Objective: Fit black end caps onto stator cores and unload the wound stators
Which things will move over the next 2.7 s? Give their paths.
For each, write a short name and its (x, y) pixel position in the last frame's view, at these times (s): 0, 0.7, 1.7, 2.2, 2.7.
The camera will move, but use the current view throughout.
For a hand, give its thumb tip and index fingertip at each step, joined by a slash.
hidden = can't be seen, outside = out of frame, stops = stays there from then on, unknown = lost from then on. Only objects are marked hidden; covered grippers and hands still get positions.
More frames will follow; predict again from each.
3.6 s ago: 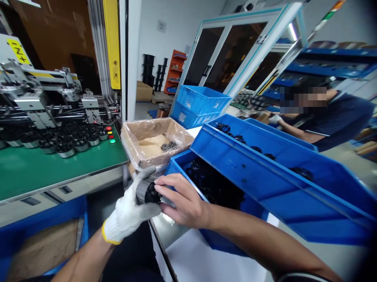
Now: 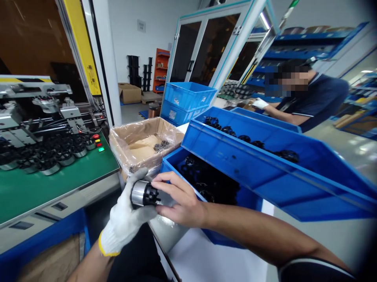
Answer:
steel stator core: (140, 193) (141, 196) (142, 187) (147, 181) (149, 210)
black pronged end cap: (151, 195) (152, 199) (148, 193) (154, 177) (151, 198)
left hand: (150, 204)/(140, 172) (147, 207)/(144, 177) (144, 188)/(142, 171) (153, 193)/(145, 177) (159, 223)/(154, 192)
right hand: (153, 204)/(151, 186) (150, 212)/(153, 188) (158, 188)/(158, 170) (164, 196)/(159, 176) (153, 214)/(152, 194)

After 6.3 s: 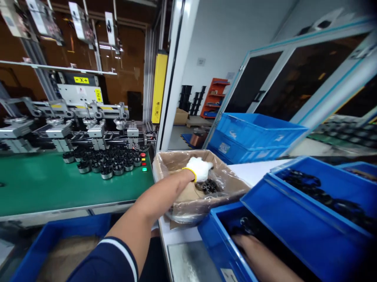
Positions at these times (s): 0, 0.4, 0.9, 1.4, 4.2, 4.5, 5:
steel stator core: hidden (151, 213) (147, 251) (153, 252) (146, 253) (158, 263) (154, 268)
black plastic end cap: hidden hidden (177, 281) (161, 271) hidden hidden hidden
black pronged end cap: hidden hidden hidden hidden (365, 213) outside outside
left hand: (210, 173)/(212, 170) (140, 207)/(155, 191) (130, 241)/(152, 217) (162, 279)/(161, 222) outside/(157, 221) outside/(168, 226) outside/(166, 233)

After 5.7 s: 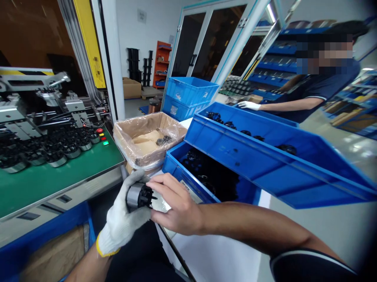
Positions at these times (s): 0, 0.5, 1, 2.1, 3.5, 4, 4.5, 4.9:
steel stator core: (135, 196) (136, 184) (151, 178) (149, 197) hidden hidden hidden hidden
black pronged end cap: (145, 197) (147, 188) (155, 176) (148, 186) hidden hidden hidden hidden
left hand: (147, 206)/(139, 174) (139, 187)/(138, 167) (158, 184)/(149, 170) (154, 207)/(149, 180) (83, 125)/(69, 115) unknown
right hand: (147, 206)/(146, 187) (145, 203)/(147, 176) (164, 197)/(157, 180) (155, 204)/(152, 179) (192, 178)/(189, 182) (188, 179)/(183, 181) (194, 172)/(182, 166) (190, 161)/(183, 154)

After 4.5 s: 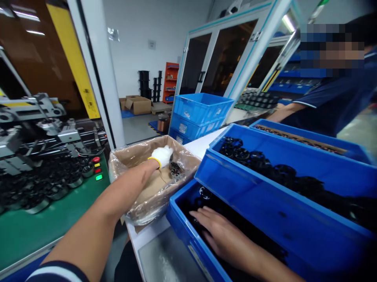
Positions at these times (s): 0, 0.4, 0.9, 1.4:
steel stator core: hidden (131, 200) outside outside
black plastic end cap: hidden (194, 206) outside outside
left hand: (174, 154)/(175, 147) (135, 215)/(136, 175) outside/(96, 248) outside/(109, 257)
right hand: (208, 232)/(189, 215) (200, 213)/(191, 198) outside outside

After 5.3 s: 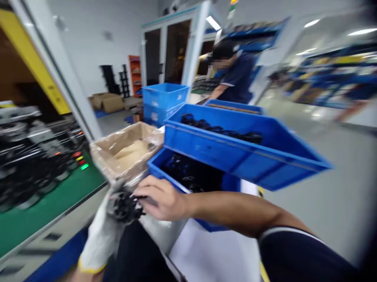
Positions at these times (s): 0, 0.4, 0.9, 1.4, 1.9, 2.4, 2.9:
steel stator core: (121, 206) (118, 212) (120, 211) (122, 215) (120, 210) (152, 203) (122, 206)
black pronged end cap: (137, 205) (128, 210) (130, 208) (129, 212) (128, 211) (155, 202) (127, 204)
left hand: (129, 207)/(124, 185) (133, 219)/(119, 188) (131, 222)/(123, 189) (133, 227)/(130, 191) (118, 209)/(121, 186) (159, 207)/(155, 198) (126, 204)/(116, 185)
right hand: (135, 203)/(129, 198) (134, 223)/(121, 200) (131, 219)/(125, 199) (135, 215)/(122, 206) (127, 227)/(125, 199) unknown

